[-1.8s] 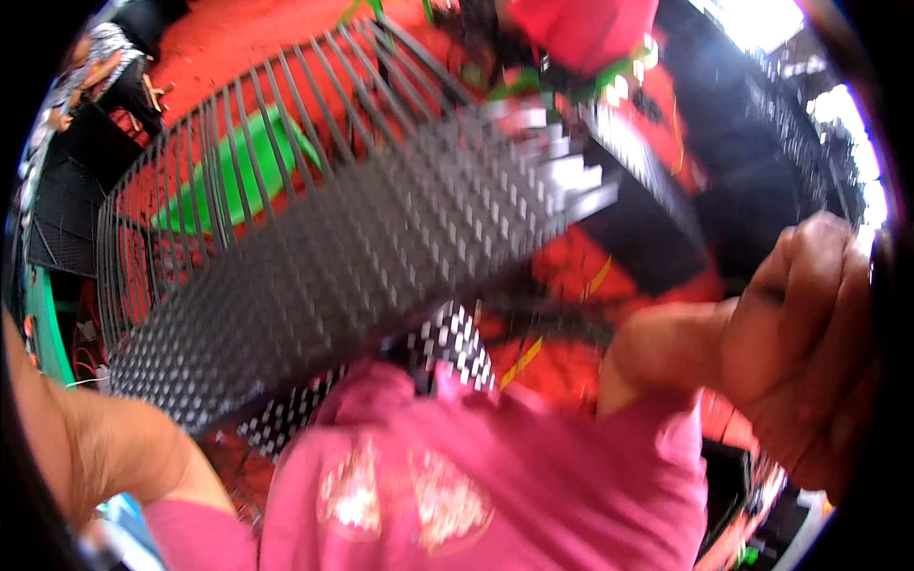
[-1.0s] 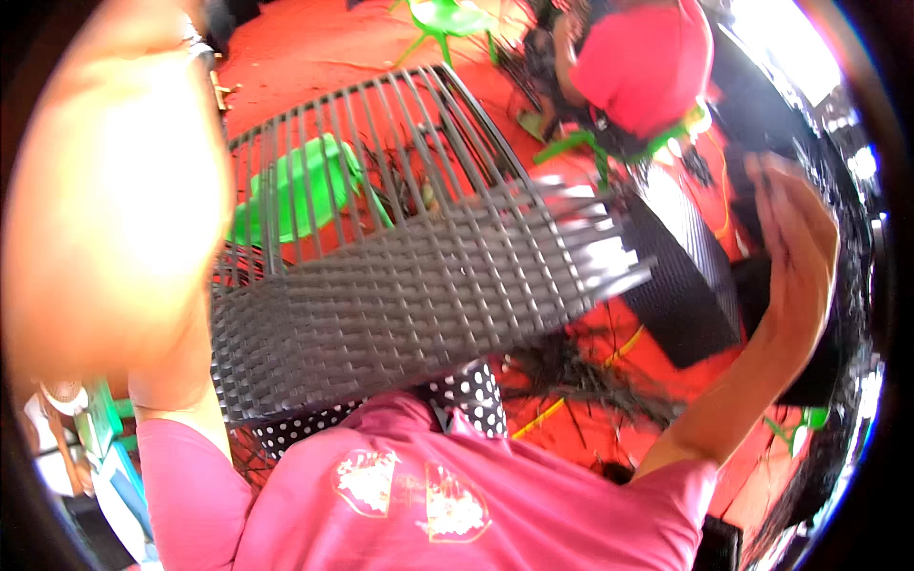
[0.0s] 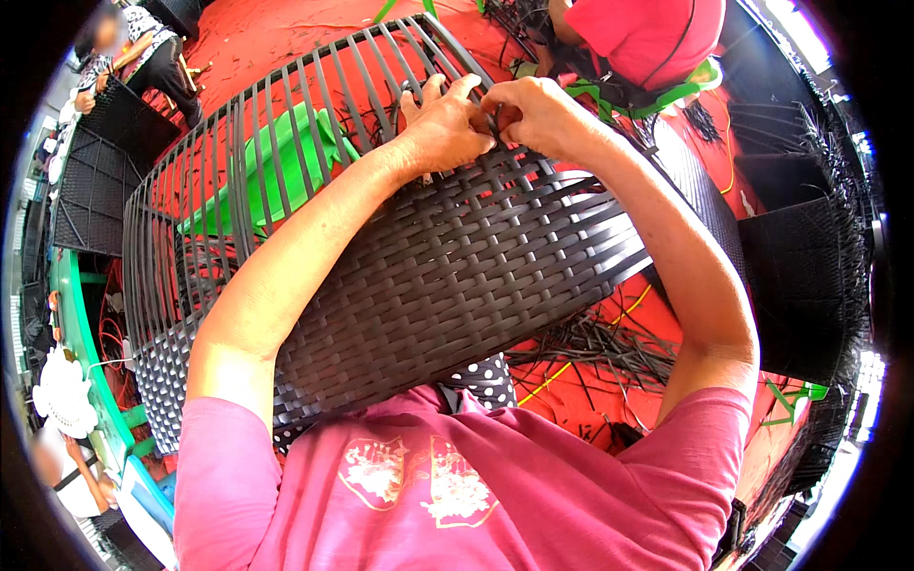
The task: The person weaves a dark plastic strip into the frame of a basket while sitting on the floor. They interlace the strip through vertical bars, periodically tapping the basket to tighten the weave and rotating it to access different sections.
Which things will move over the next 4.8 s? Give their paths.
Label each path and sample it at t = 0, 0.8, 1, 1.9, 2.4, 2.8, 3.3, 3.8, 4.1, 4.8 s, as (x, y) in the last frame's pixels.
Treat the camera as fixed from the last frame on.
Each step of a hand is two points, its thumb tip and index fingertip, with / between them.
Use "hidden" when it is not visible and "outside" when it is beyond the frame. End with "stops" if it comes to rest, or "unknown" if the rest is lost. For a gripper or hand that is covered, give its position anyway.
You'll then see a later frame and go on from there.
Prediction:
dark woven basket frame: (386, 228) (365, 237) (366, 236) (387, 219) stops
dark plastic weaving strip: (493, 126) (462, 119) (475, 123) (471, 112) (473, 113) (478, 119) (478, 120) (484, 122) (485, 127) (486, 130)
left hand: (483, 145)/(480, 83) (446, 109)/(442, 125) (430, 141)/(431, 140) (419, 106)/(427, 104) (412, 105)/(424, 99) (425, 115)/(431, 110) (431, 105)/(420, 125) (430, 112)/(434, 114) (437, 117)/(441, 117) (428, 126)/(436, 121)
right hand: (511, 127)/(490, 115) (471, 120)/(471, 117) (489, 126)/(494, 123) (531, 111)/(521, 102) (538, 123)/(542, 118) (542, 125)/(552, 117) (534, 125)/(551, 139) (543, 133)/(541, 134) (538, 131)/(544, 136) (544, 125)/(544, 119)

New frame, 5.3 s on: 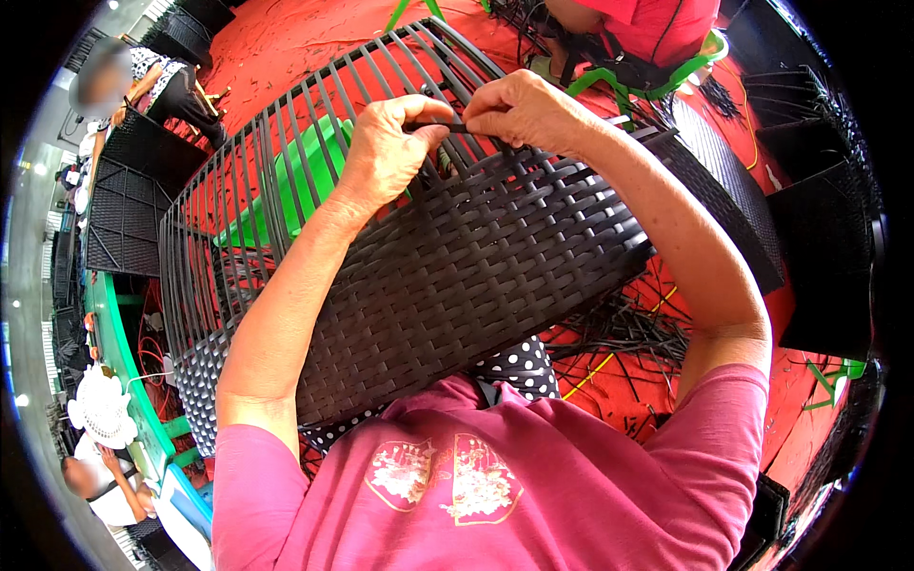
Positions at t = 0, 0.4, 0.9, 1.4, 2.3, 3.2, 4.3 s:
dark woven basket frame: (407, 221) (404, 223) (401, 225) (399, 226) (391, 233) (369, 240) (358, 246)
dark plastic weaving strip: (457, 127) (492, 134) (477, 127) (431, 147) (421, 137) (366, 172) (323, 220)
left hand: (444, 133)/(450, 116) (448, 132)/(445, 130) (458, 136)/(455, 130) (410, 152)/(404, 140) (405, 134)/(400, 138) (358, 172)/(354, 178) (299, 239)/(300, 224)
right hand: (471, 124)/(468, 124) (518, 121)/(521, 120) (472, 120)/(463, 117) (453, 140)/(454, 132) (420, 120)/(416, 112) (363, 167)/(360, 163) (342, 211)/(338, 209)

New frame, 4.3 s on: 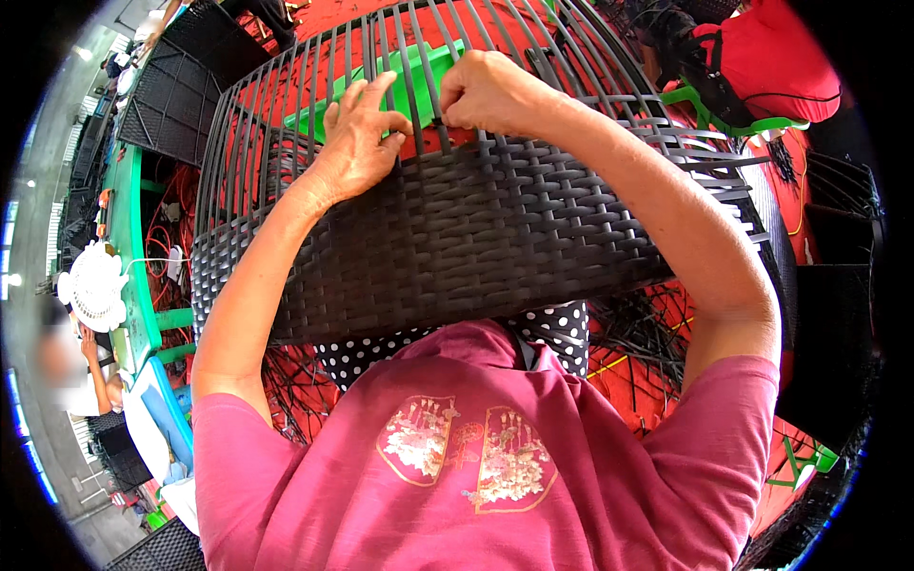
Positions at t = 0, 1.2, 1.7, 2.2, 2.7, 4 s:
dark woven basket frame: (450, 164) (422, 175) (416, 174) (420, 178) (419, 177) (381, 183)
dark plastic weaving strip: (436, 121) (384, 141) (386, 140) (397, 137) stops
left hand: (395, 136)/(402, 121) (366, 149)/(372, 132) (374, 144)/(376, 124) (372, 147)/(373, 125) (377, 146)/(379, 130) (392, 153)/(384, 143)
right hand: (460, 118)/(453, 117) (393, 137)/(389, 137) (393, 129)/(388, 132) (412, 121)/(409, 123) (406, 128)/(406, 132) (409, 136)/(406, 138)

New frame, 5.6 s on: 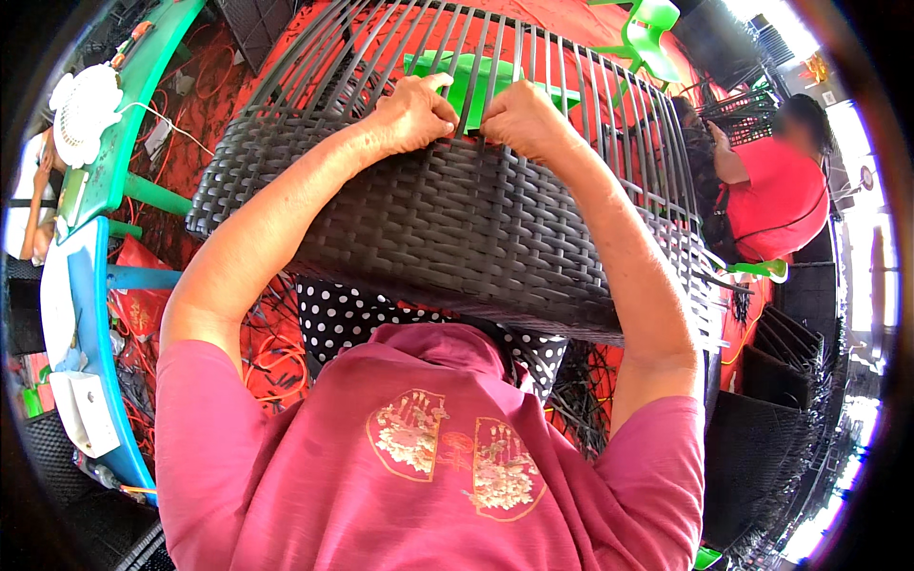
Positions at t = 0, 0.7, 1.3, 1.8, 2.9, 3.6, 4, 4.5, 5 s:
dark woven basket frame: (464, 157) (472, 157) (466, 158) (462, 158) (457, 154) (434, 164) (435, 163) (435, 166) (444, 166)
dark plastic weaving strip: (471, 133) (456, 113) (421, 98) (422, 121) (422, 105) (425, 114) (406, 114) (437, 108) (432, 99)
left hand: (445, 127)/(449, 118) (414, 88)/(414, 89) (401, 76)/(398, 82) (379, 99)/(372, 103) (393, 74)/(387, 38) (372, 103)/(379, 101) (380, 117)/(390, 115) (399, 103)/(407, 94) (405, 107)/(406, 103)
right hand: (486, 127)/(485, 126) (548, 142)/(542, 144) (450, 107)/(446, 102) (493, 235)/(504, 166) (504, 123)/(497, 108) (442, 109)/(441, 107) (416, 109)/(413, 107) (456, 96)/(453, 103) (456, 92)/(453, 97)

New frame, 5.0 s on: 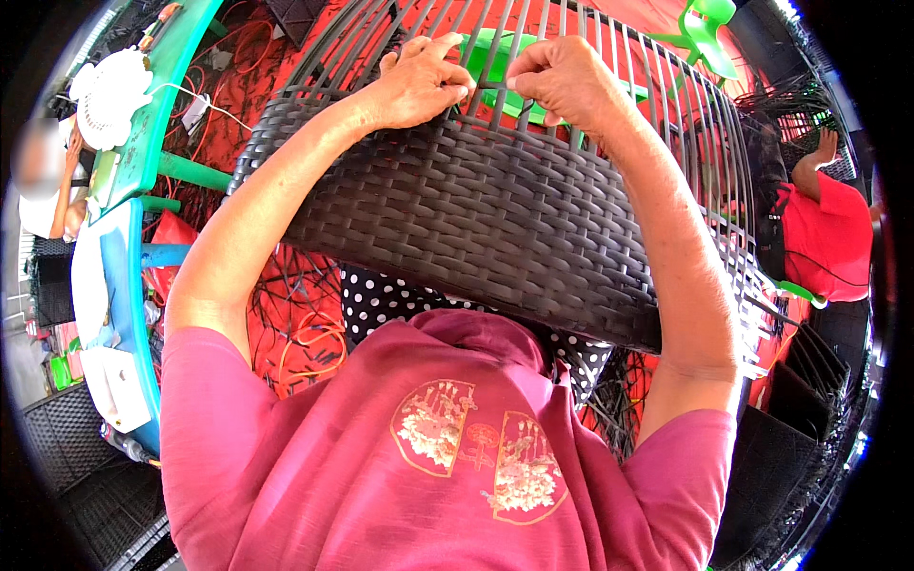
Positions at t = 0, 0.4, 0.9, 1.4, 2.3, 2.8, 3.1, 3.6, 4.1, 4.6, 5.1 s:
dark woven basket frame: (503, 160) (508, 156) (498, 151) (490, 150) (491, 147) (488, 143) (478, 142) (474, 143) (464, 144) (458, 138) (456, 143)
dark plastic weaving strip: (491, 87) (482, 103) (450, 78) (431, 84) (447, 80) (415, 51) (400, 70) (392, 59) (364, 65) (335, 48) (325, 75)
left hand: (461, 93)/(462, 88) (463, 104)/(461, 90) (409, 62)/(414, 52) (415, 68)/(416, 66) (423, 86)/(427, 78) (411, 46)/(402, 52) (377, 70)/(383, 59) (375, 64)/(374, 62) (332, 80)/(338, 69) (321, 48)/(317, 49) (307, 84)/(321, 72)
right hand: (519, 83)/(516, 87) (494, 92)/(486, 90) (466, 84)/(467, 87) (446, 75)/(450, 73) (461, 85)/(455, 77) (420, 48)/(414, 52) (413, 65)/(412, 64) (405, 63)/(390, 63) (377, 63)/(377, 66) (340, 46)/(338, 43) (334, 74)/(337, 73)

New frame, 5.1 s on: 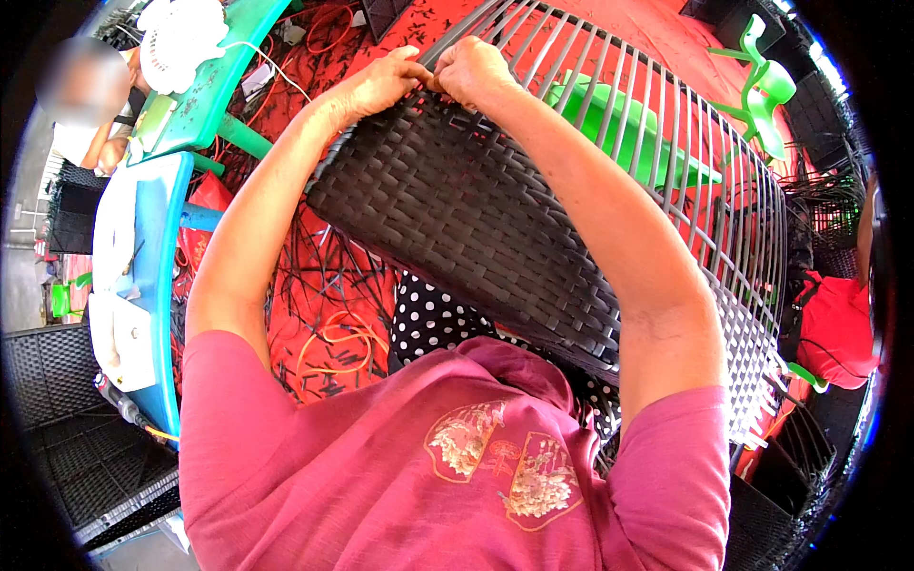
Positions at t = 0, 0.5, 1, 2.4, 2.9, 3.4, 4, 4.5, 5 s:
dark woven basket frame: (546, 186) (547, 190) (572, 182) (564, 210) (630, 221) (670, 259) (719, 287) (615, 203) (592, 202)
dark plastic weaving strip: (431, 83) (432, 77) (399, 49) (324, 76) (541, 131) (604, 167) (625, 185) (627, 180) (632, 194)
left hand: (411, 87)/(426, 78) (427, 80)/(422, 82) (334, 29)/(334, 36) (225, 56)/(212, 44) (375, 70)/(369, 75) (378, 71)/(383, 68) (357, 74)/(361, 70) (394, 77)/(383, 79) (310, 70)/(305, 72)
right hand: (442, 85)/(443, 84) (440, 82)/(443, 81) (429, 112)/(439, 72) (584, 322)/(600, 276) (581, 322)/(599, 278) (575, 321)/(598, 281) (682, 334)/(700, 306) (773, 319)/(772, 320) (787, 357)/(787, 358)

